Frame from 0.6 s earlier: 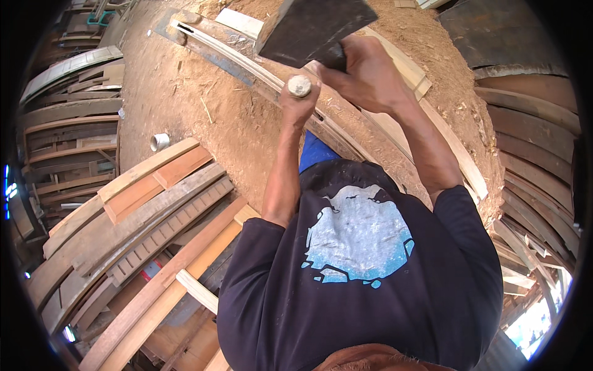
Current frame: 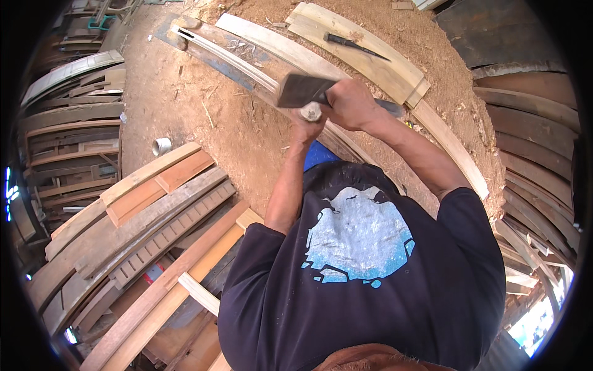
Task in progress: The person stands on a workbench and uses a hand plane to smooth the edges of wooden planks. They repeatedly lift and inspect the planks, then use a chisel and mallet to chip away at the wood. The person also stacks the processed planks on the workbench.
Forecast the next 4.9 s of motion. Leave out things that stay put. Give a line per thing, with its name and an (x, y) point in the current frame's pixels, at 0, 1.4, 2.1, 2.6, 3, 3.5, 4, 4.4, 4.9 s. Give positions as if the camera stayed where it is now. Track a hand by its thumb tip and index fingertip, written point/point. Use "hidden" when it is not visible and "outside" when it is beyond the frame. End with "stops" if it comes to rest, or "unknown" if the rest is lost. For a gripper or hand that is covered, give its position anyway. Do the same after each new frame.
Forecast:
dark steel hatchet with grey handle: (324, 95) (323, 59) (362, 32) (332, 77) (343, 29) (327, 50) (311, 66) (310, 83) (322, 101)
chisel with pale wooden handle: (310, 112) (299, 82) (294, 77) (312, 88) (298, 82) (300, 99) (297, 105) (302, 105) (311, 116)
left hand: (325, 109)/(318, 100) (316, 80)/(309, 74) (313, 75)/(305, 74) (327, 80)/(322, 73) (316, 81)/(309, 81) (318, 97)/(311, 91) (314, 100)/(308, 92) (312, 100)/(304, 88) (321, 105)/(316, 96)
right hand: (327, 110)/(331, 101) (332, 80)/(335, 71) (344, 56)/(348, 47) (338, 91)/(341, 76) (332, 57)/(337, 52) (323, 86)/(333, 79) (317, 97)/(318, 80) (322, 108)/(318, 91) (329, 109)/(329, 96)

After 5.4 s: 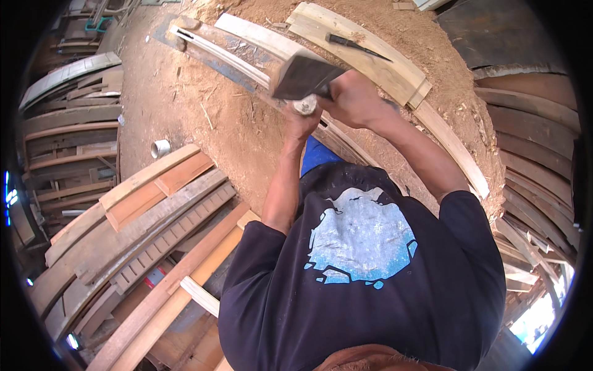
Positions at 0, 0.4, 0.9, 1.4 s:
dark steel hatchet with grey handle: (317, 83) (314, 64) (322, 97) (330, 106)
chisel with pale wooden handle: (305, 106) (297, 101) (309, 112) (315, 121)
right hand: (328, 103)/(334, 95) (322, 94)/(329, 86) (326, 107)/(328, 95) (335, 113)/(338, 101)

